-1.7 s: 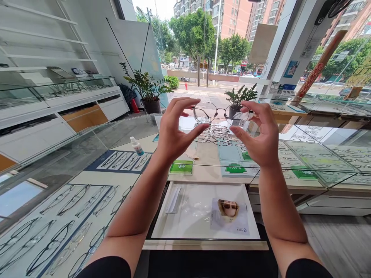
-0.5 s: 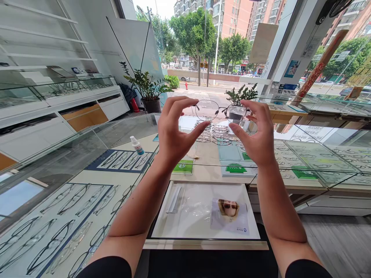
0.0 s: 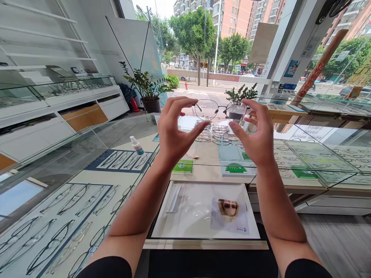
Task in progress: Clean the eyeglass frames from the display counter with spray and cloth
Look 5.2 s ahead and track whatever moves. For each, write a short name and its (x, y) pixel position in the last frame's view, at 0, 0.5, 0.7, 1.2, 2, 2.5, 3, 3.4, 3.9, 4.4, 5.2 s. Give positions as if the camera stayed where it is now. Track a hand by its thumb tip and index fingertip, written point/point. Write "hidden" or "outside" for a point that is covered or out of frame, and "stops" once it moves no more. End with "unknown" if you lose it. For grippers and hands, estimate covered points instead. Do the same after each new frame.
right hand: (231, 124)/(241, 100) (231, 125)/(242, 101) (231, 125)/(241, 102) (230, 125)/(240, 102) (231, 126)/(240, 100) (248, 118)/(244, 99) (258, 111)/(247, 105) (254, 111)/(247, 106) (251, 114)/(246, 107) (250, 112)/(248, 109) (255, 110)/(244, 100)

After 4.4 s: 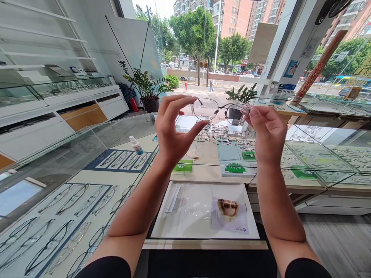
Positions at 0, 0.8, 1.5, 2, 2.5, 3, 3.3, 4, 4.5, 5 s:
black thin-rimmed eyeglasses: (221, 111) (222, 112) (219, 110) (217, 123) (219, 132) (224, 125) (217, 117) (228, 129) (243, 132) (242, 137)
left hand: (211, 128)/(197, 100) (211, 127)/(197, 100) (209, 125)/(196, 96) (212, 129)/(205, 100) (215, 140)/(215, 109) (215, 132)/(212, 107) (226, 125)/(219, 130) (226, 129)/(225, 132) (239, 132)/(239, 132) (240, 136)/(239, 136)
right hand: (250, 112)/(248, 109) (255, 110)/(244, 100) (249, 110)/(241, 109) (233, 120)/(230, 117) (220, 133)/(219, 132) (224, 126)/(223, 126) (221, 123)/(217, 124) (266, 147)/(265, 146) (262, 151)/(264, 147) (262, 151)/(264, 147)

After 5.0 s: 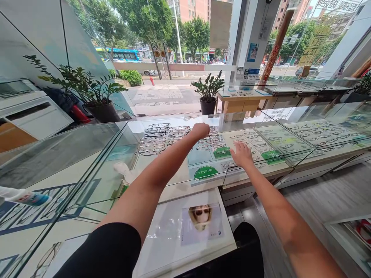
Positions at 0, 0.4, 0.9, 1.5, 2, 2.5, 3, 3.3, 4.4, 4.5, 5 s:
thin metal round eyeglasses: hidden hidden (207, 133) (182, 144) (166, 160) (161, 171) (165, 168) (164, 164) (168, 160) stops
left hand: (206, 136)/(207, 135) (208, 134)/(208, 132) (207, 132)/(208, 131) (190, 133)/(185, 138) (159, 158)/(159, 165) (161, 167)/(162, 173) (163, 166)/(168, 166) (164, 163)/(167, 165) stops
right hand: (232, 148)/(234, 143) (232, 148)/(235, 143) (231, 148)/(235, 142) (233, 147)/(238, 141) (181, 150)/(183, 155) (161, 169)/(168, 175) (166, 162)/(171, 168) (166, 163)/(171, 167) (173, 156)/(181, 145) (172, 157)/(181, 145) (183, 158)/(180, 145)

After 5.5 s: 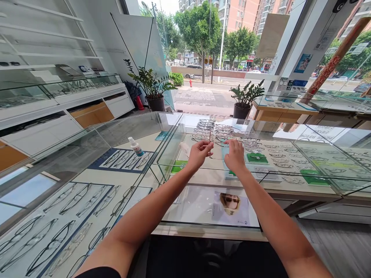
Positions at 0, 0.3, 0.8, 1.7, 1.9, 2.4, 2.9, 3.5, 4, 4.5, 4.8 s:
thin metal round eyeglasses: (216, 144) (214, 144) (216, 142) (223, 146) (219, 153) (218, 158) (213, 160) (218, 156) (219, 154) (223, 154) (224, 153)
small spray bottle: (136, 147) (136, 147) (136, 147) (179, 147) (191, 147) (192, 148) (200, 152) (204, 154) (203, 156) (176, 145) (165, 140)
left hand: (216, 144)/(211, 147) (218, 146)/(214, 148) (205, 140)/(204, 134) unknown
right hand: (230, 155)/(224, 144) (215, 153)/(213, 146) (216, 149)/(215, 144) (222, 147)/(220, 144) (220, 147)/(216, 150) (218, 148)/(213, 155) (212, 154)/(208, 161) (222, 146)/(217, 152) (222, 145)/(218, 150) (225, 143)/(221, 148) (226, 143)/(222, 147)

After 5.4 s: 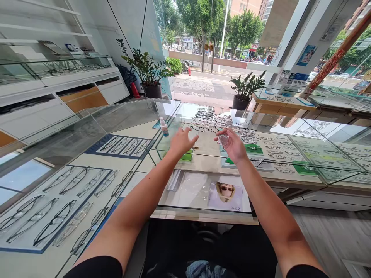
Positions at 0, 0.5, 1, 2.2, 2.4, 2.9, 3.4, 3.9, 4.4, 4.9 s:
beige cleaning cloth: (191, 141) (211, 138) (212, 138) (204, 139) (202, 141) (205, 142) (209, 141) (212, 143) (212, 150) (215, 148)
left hand: (196, 136)/(190, 133) (212, 139)/(211, 134) (214, 135)/(208, 132) (202, 140)/(204, 131) (203, 136)/(206, 132) (212, 139)/(206, 137) (212, 141)/(206, 138) (212, 140)/(210, 143) (211, 133)/(206, 140) (216, 135)/(207, 140)

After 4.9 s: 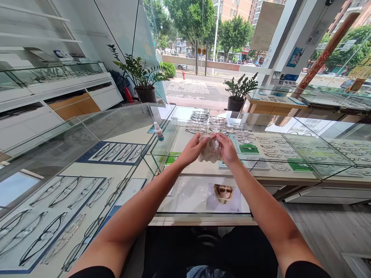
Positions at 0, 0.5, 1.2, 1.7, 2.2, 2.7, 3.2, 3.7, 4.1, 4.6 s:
thin metal round eyeglasses: (215, 141) (215, 140) (214, 140) (213, 140) (212, 138) (215, 96) (225, 89) (228, 85) (228, 96) (222, 103)
beige cleaning cloth: (210, 151) (212, 152) (211, 150) (210, 150) (206, 149) (208, 116) (213, 106) (217, 115) (217, 118) (201, 124)
left hand: (211, 137)/(203, 143) (215, 144)/(208, 142) (214, 145)/(215, 149) (219, 149)/(215, 148) (215, 140)/(213, 145) (216, 112)/(213, 117) (234, 112)/(226, 104) (224, 103)/(225, 116) (232, 113)/(229, 112) (202, 93)/(206, 115)
right hand: (216, 134)/(213, 139) (216, 134)/(214, 139) (215, 135)/(211, 139) (214, 137)/(211, 139) (213, 137)/(209, 141) (219, 92)/(207, 105) (231, 80)/(222, 98) (229, 86)/(225, 98) (229, 92)/(223, 104) (227, 102)/(224, 111)

